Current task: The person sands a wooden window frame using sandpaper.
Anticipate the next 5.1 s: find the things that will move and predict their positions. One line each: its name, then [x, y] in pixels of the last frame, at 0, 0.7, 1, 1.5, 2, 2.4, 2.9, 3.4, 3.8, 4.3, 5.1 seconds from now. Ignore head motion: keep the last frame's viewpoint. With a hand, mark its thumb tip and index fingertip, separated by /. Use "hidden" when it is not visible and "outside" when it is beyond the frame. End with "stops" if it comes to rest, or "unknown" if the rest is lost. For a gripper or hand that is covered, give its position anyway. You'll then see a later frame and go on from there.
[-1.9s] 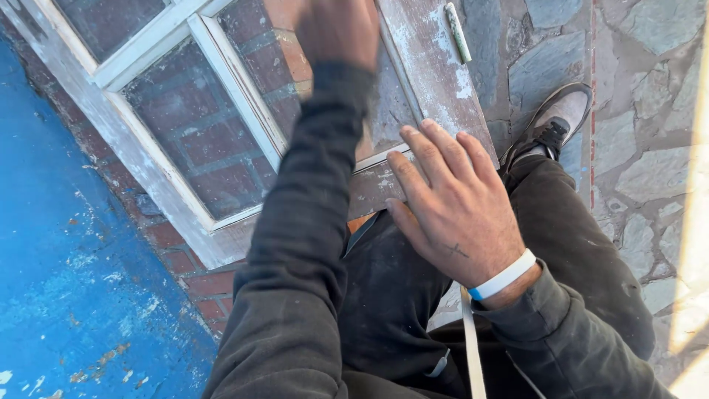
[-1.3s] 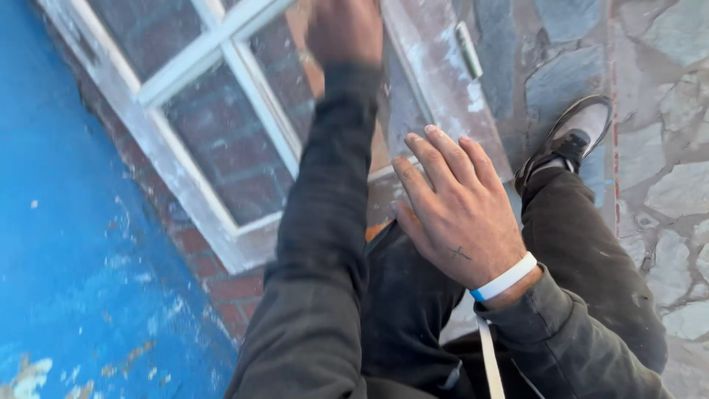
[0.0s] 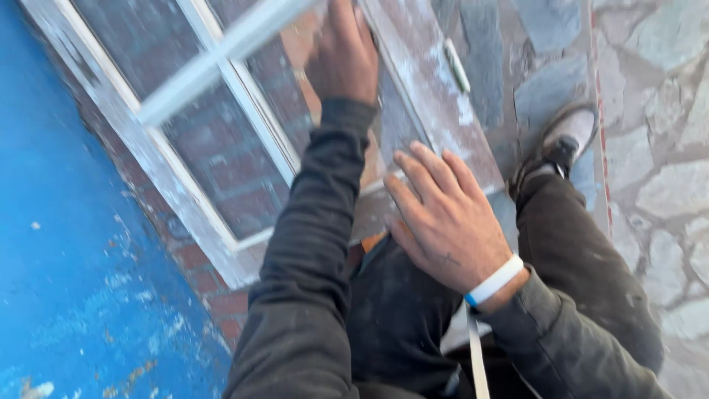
folded reddish-brown sandpaper: hidden hidden hidden hidden hidden hidden hidden [430, 113] [426, 92] [422, 69] [426, 71]
left hand: [359, 9]/outside [359, 30]/[350, 27] [351, 1]/[341, 1] outside [382, 47]/[371, 46] [398, 81]/[388, 77] [409, 101]/[400, 102] [418, 97]/[417, 91] [416, 86]/[421, 82] [426, 88]/[429, 83] [417, 73]/[410, 73]
right hand: [392, 219]/[390, 174] [392, 230]/[387, 184] [390, 220]/[387, 172] [389, 218]/[388, 173] [389, 202]/[403, 190] [391, 206]/[402, 190] [392, 207]/[404, 187] [387, 217]/[404, 206] [393, 203]/[405, 191] [397, 202]/[404, 186] [398, 201]/[406, 182]

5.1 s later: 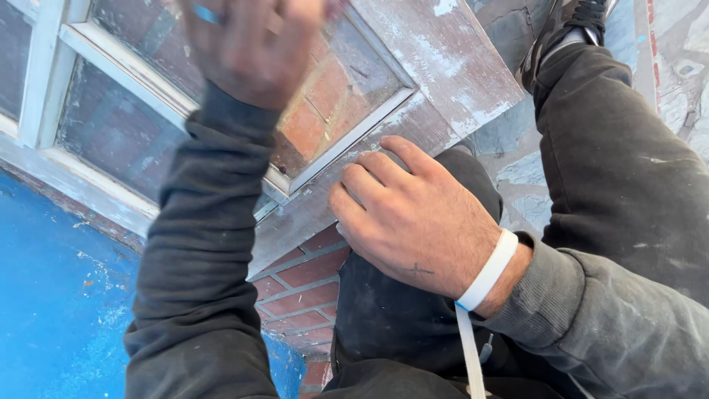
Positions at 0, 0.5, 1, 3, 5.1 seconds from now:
folded reddish-brown sandpaper: [333, 10] [349, 30] [394, 64] [359, 10] outside
left hand: [321, 19]/[311, 24] [335, 47]/[345, 51] [374, 79]/[364, 82] [328, 12]/[325, 16] outside
right hand: [354, 225]/[356, 196] [354, 221]/[354, 191] [356, 217]/[360, 190] [352, 222]/[355, 191] [382, 240]/[381, 209]

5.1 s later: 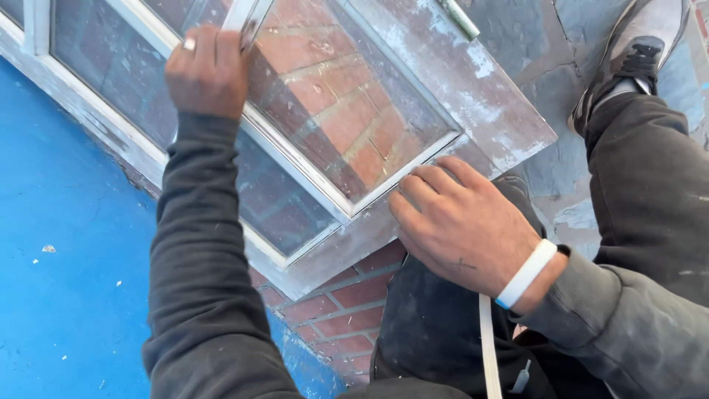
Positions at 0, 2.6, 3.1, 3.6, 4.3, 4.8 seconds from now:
folded reddish-brown sandpaper: [246, 40] [150, 96] [181, 161] [200, 204] [278, 164] [228, 52]
left hand: [233, 33]/[229, 43] [165, 91]/[157, 95] [189, 167]/[188, 156] [224, 204]/[203, 198] [229, 177]/[184, 133] [175, 120]/[142, 88]

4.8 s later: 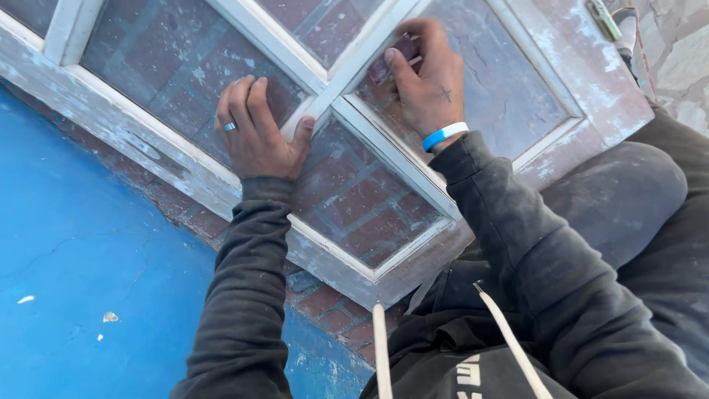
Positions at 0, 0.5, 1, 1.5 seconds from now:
folded reddish-brown sandpaper: [399, 54] [370, 63] [383, 49] [397, 48]
right hand: [390, 55]/[401, 39] [371, 51]/[388, 41] [384, 40]/[397, 15] [387, 43]/[398, 26]

